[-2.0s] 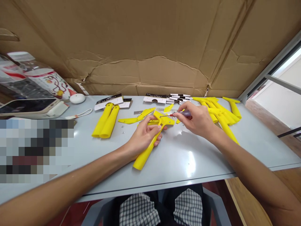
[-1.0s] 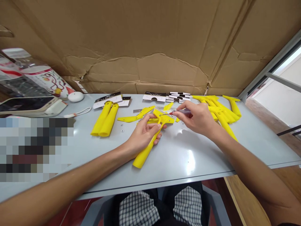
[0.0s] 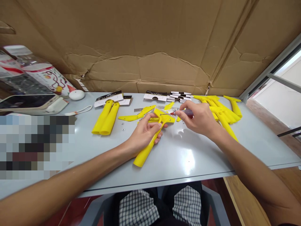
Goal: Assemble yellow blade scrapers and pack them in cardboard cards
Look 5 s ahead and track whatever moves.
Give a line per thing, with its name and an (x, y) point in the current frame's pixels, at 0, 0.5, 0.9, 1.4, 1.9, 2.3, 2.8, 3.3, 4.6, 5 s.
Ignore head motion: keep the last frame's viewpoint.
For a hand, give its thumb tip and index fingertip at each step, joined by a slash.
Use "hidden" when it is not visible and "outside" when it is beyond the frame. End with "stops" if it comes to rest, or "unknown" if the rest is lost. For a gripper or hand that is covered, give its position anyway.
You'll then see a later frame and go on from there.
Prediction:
right hand: (176, 111)/(181, 112) (177, 116)/(175, 112) (181, 112)/(176, 110) (178, 112)/(180, 113) (180, 109)/(178, 108) (180, 109)/(177, 108) (179, 113)/(178, 112) (179, 116)/(177, 115) (180, 114)/(177, 116) (179, 114)/(178, 107)

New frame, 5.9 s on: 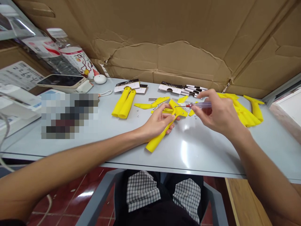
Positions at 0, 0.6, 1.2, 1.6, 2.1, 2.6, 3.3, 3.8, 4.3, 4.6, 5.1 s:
right hand: (193, 107)/(198, 102) (193, 107)/(199, 107) (194, 110)/(196, 107) (193, 107)/(197, 106) (192, 107)/(197, 107) (192, 106)/(199, 109) (193, 107)/(197, 110) (196, 112)/(193, 113) (195, 107)/(194, 108) stops

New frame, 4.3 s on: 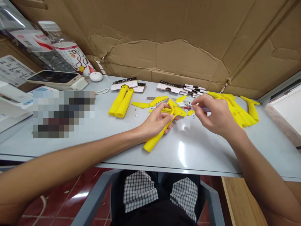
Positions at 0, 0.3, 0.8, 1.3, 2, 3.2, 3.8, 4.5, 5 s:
right hand: (194, 107)/(193, 108) (194, 111)/(191, 108) (194, 108)/(193, 108) (193, 107)/(193, 109) (194, 108)/(190, 108) (191, 110)/(194, 107) (191, 108)/(194, 109) (192, 109)/(189, 109) (195, 113)/(190, 113)

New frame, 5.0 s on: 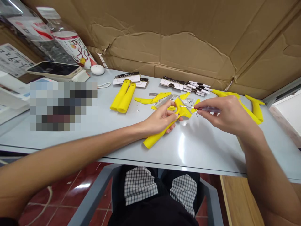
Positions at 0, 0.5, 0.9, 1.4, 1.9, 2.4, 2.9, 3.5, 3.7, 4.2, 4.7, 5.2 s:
right hand: (199, 111)/(194, 110) (198, 110)/(192, 110) (201, 109)/(196, 111) (200, 109)/(193, 110) (200, 106)/(196, 109) (198, 107)/(191, 111) (200, 107)/(192, 110) (197, 107)/(196, 112) (198, 106)/(200, 104) (197, 108)/(198, 108) (198, 110)/(196, 112) (197, 107)/(198, 107)

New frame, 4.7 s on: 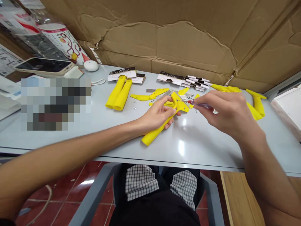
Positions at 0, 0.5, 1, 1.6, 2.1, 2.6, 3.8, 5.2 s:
yellow T-shaped scraper handle: (162, 124) (162, 124) (162, 125) (162, 125) (162, 125) (162, 125) (160, 117) (161, 120)
clear purple-handled screwdriver: (198, 103) (198, 100) (198, 101) (199, 103) (198, 103) (199, 106) (209, 95) (196, 102)
left hand: (177, 109)/(176, 105) (178, 111)/(181, 109) (178, 111)/(182, 109) (177, 111)/(182, 106) (178, 111)/(182, 108) (178, 110)/(180, 108) (175, 105)/(173, 94) (177, 107)/(169, 99)
right hand: (197, 106)/(195, 108) (196, 102)/(197, 103) (201, 102)/(195, 105) (198, 105)/(195, 107) (195, 105)/(194, 104) (199, 110)/(189, 108) (207, 96)/(197, 95) (194, 103)/(186, 103)

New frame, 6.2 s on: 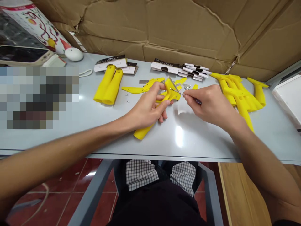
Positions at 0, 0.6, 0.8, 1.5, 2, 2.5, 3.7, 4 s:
clear purple-handled screwdriver: (192, 98) (192, 97) (190, 98) (198, 90) (198, 86) (199, 87) (199, 88) (195, 91)
right hand: (185, 96)/(188, 107) (186, 96)/(184, 101) (182, 98)/(185, 100) (196, 95)/(199, 91) (195, 89)/(200, 88) (193, 93)/(198, 87) (194, 93)/(197, 88) (192, 89)/(198, 95)

